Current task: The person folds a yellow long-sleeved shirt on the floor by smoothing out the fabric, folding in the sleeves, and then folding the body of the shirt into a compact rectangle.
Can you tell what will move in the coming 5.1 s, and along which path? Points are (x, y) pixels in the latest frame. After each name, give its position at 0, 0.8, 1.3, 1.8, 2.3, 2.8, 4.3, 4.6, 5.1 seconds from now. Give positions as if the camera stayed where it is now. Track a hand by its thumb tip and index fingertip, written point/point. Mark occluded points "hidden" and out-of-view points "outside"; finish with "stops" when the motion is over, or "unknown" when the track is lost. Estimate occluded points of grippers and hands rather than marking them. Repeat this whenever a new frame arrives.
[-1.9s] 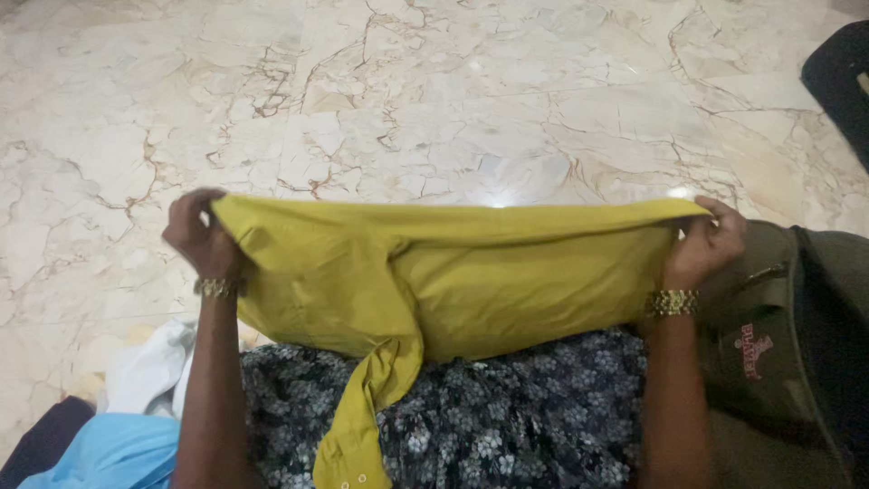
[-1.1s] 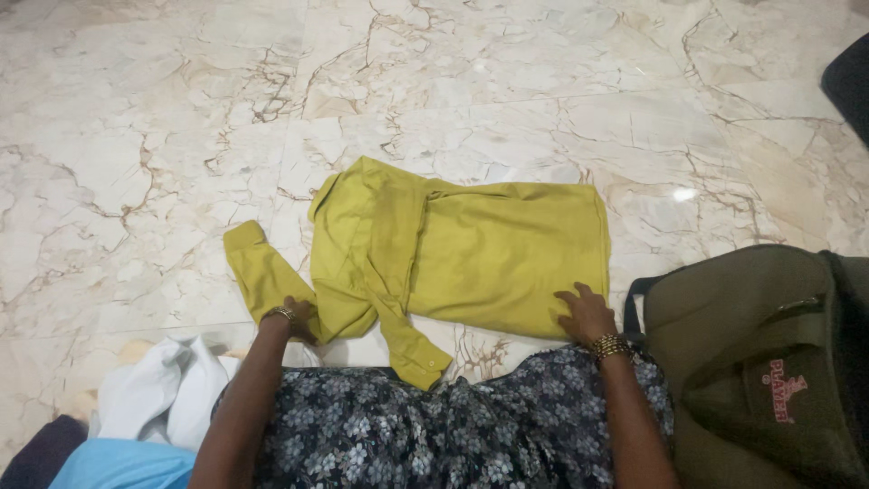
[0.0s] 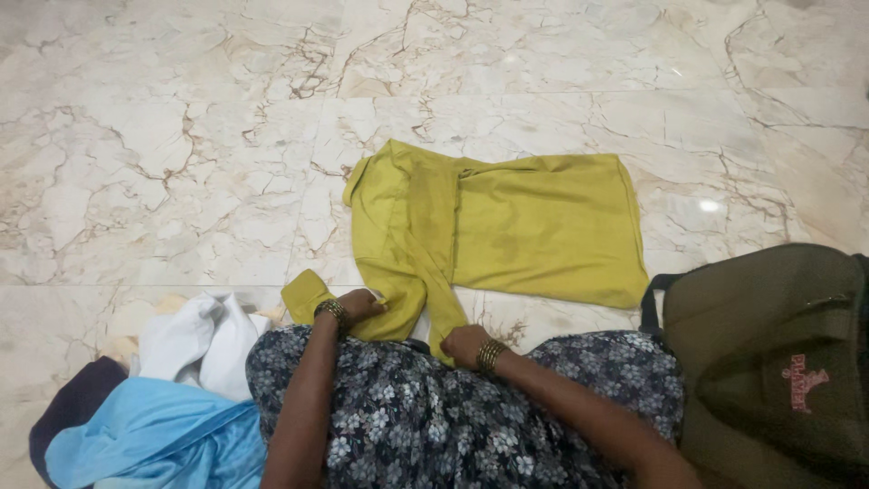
yellow long-sleeved shirt: (475, 228) (480, 218) (486, 216) (485, 211) (486, 206) (481, 200) (479, 226) (476, 224) (482, 219)
left hand: (386, 310)/(375, 310) (323, 280)/(331, 283) (354, 297)/(348, 297) (376, 287)/(382, 268) (379, 280)/(384, 264) (346, 245)/(353, 244) (382, 248)/(383, 235) (330, 232)/(327, 221) (289, 266)/(289, 255)
right hand: (457, 357)/(454, 352) (555, 322)/(551, 291) (606, 289)/(617, 285) (633, 252)/(622, 247) (623, 250)/(624, 244) (633, 233)/(639, 235) (592, 249)/(614, 227) (480, 299)/(477, 296) (343, 334)/(339, 335)

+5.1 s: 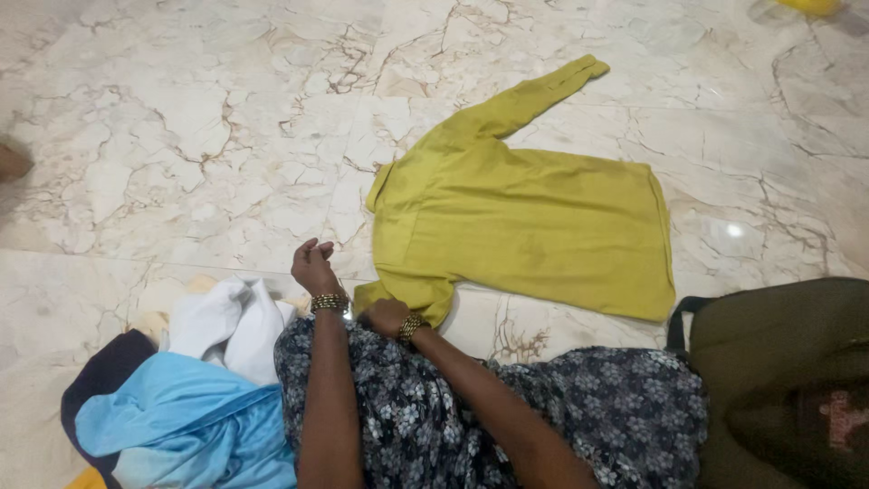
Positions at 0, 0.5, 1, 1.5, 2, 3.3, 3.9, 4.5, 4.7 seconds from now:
yellow long-sleeved shirt: (509, 220) (511, 215) (507, 222) (510, 228) (514, 222) (508, 228) (499, 229) (472, 226) (474, 226)
left hand: (316, 250)/(316, 240) (328, 240)/(335, 238) (397, 269)/(384, 259) (418, 289)/(427, 287) (252, 272)/(252, 263) (392, 245)/(383, 218) (364, 219)/(357, 219) (378, 241)/(361, 238) (369, 232)/(358, 235)
right hand: (362, 322)/(358, 323) (406, 229)/(405, 227) (537, 313)/(535, 277) (630, 311)/(631, 311) (641, 306)/(644, 310) (650, 307)/(665, 311) (682, 307)/(687, 311) (621, 294)/(625, 282) (627, 284)/(630, 282)

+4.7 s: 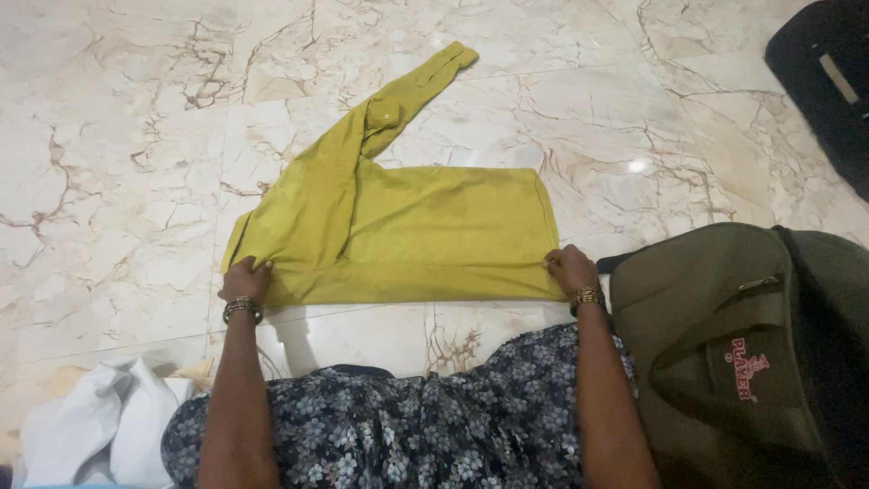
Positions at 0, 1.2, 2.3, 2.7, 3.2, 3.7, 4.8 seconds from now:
yellow long-sleeved shirt: (387, 234) (386, 235) (390, 251) (397, 250) (397, 253) (397, 253) (413, 255)
left hand: (272, 263)/(260, 268) (275, 273)/(252, 267) (255, 317)/(239, 314) (278, 301)/(266, 284) (272, 291)/(278, 271) (267, 289)/(271, 262) (347, 332)/(355, 310)
right hand: (545, 262)/(548, 259) (530, 276)/(549, 255) (551, 304)/(559, 295) (552, 309)/(561, 301) (542, 296)/(546, 290) (472, 310)/(467, 306) (377, 140)/(385, 133)

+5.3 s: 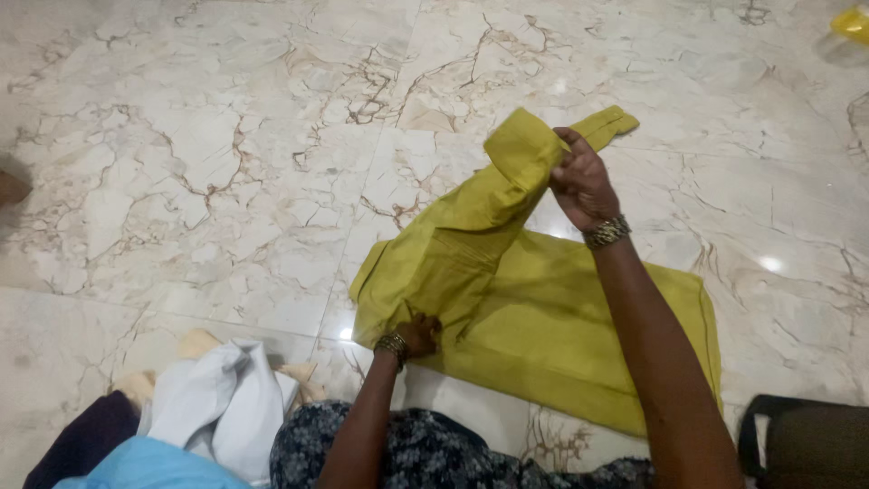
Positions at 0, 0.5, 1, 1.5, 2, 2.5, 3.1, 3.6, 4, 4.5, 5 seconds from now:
yellow long-sleeved shirt: (523, 310) (525, 315) (505, 305) (509, 299) (507, 298) (511, 305) (509, 308) (511, 300) (510, 298) (516, 293) (516, 290)
left hand: (438, 347)/(438, 328) (409, 309)/(404, 307) (405, 308)/(390, 288) (402, 300)/(407, 306) (405, 303)/(400, 291) (400, 308)/(398, 302) (397, 329)/(398, 303) (401, 328)/(402, 304) (393, 315)/(389, 307) (496, 359)/(495, 325) (494, 364)/(487, 318)
right hand: (555, 172)/(553, 132) (705, 396)/(706, 390) (658, 410)/(707, 390) (689, 392)/(693, 392) (695, 378)/(696, 364) (622, 357)/(615, 344) (676, 375)/(673, 375) (683, 374)/(681, 378) (675, 384)/(676, 381) (531, 365)/(554, 333) (684, 380)/(698, 381)

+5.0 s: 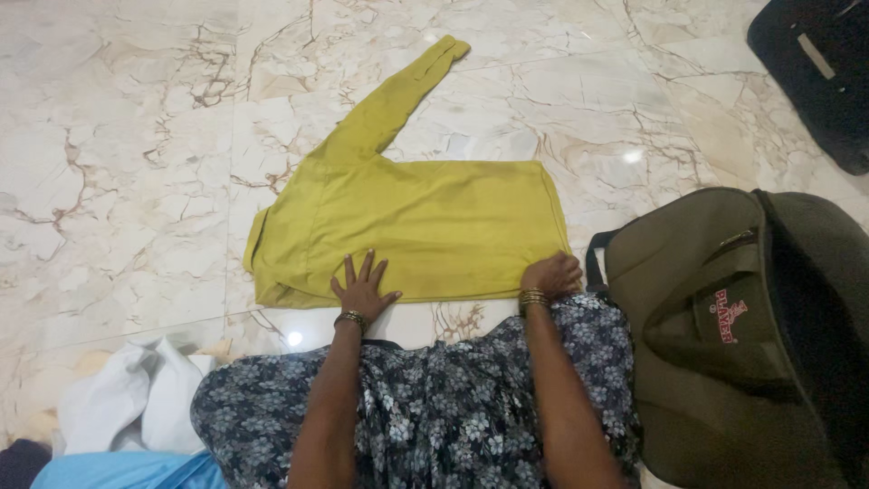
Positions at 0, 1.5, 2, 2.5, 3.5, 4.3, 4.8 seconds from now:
yellow long-sleeved shirt: (401, 228) (407, 241) (407, 241) (404, 239) (403, 241) (412, 243) (410, 242)
left hand: (400, 296)/(384, 260) (417, 298)/(408, 268) (345, 297)/(342, 268) (296, 273)/(298, 267) (299, 292)/(279, 300) (304, 296)/(307, 289) (302, 302)/(302, 299)
right hand: (547, 257)/(557, 255) (443, 289)/(454, 257) (451, 289)/(461, 260) stops

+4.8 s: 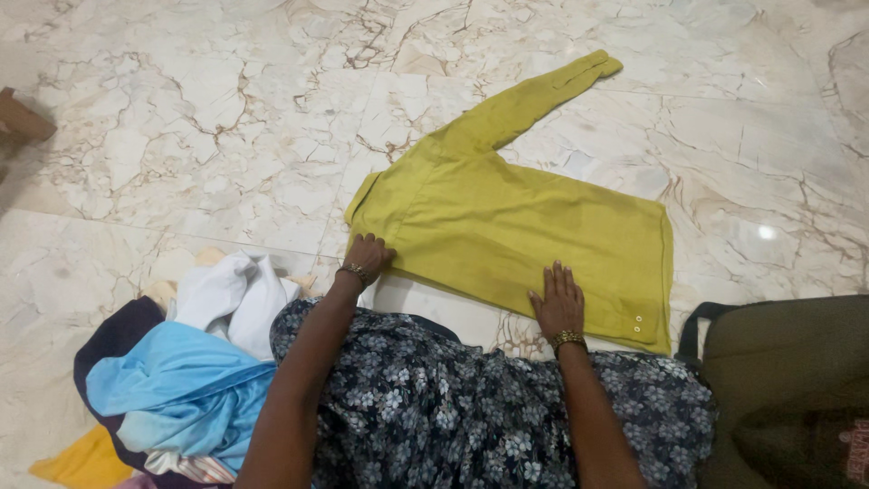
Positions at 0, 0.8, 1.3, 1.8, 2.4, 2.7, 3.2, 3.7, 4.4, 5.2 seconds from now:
left hand: (387, 261)/(387, 258) (449, 271)/(456, 252) (493, 304)/(490, 265) (480, 302)/(465, 257) (494, 300)/(493, 271) (495, 305)/(493, 273) (496, 311)/(481, 265) (447, 257)/(448, 239) (418, 224)/(411, 198) (414, 211)/(412, 190)
right hand: (531, 292)/(549, 267) (529, 292)/(548, 266) (493, 310)/(500, 278) (511, 303)/(521, 274) (509, 315)/(516, 283) (502, 316)/(507, 283) (531, 300)/(539, 274) (547, 299)/(554, 277) (565, 256)/(589, 232) (598, 237)/(623, 223)

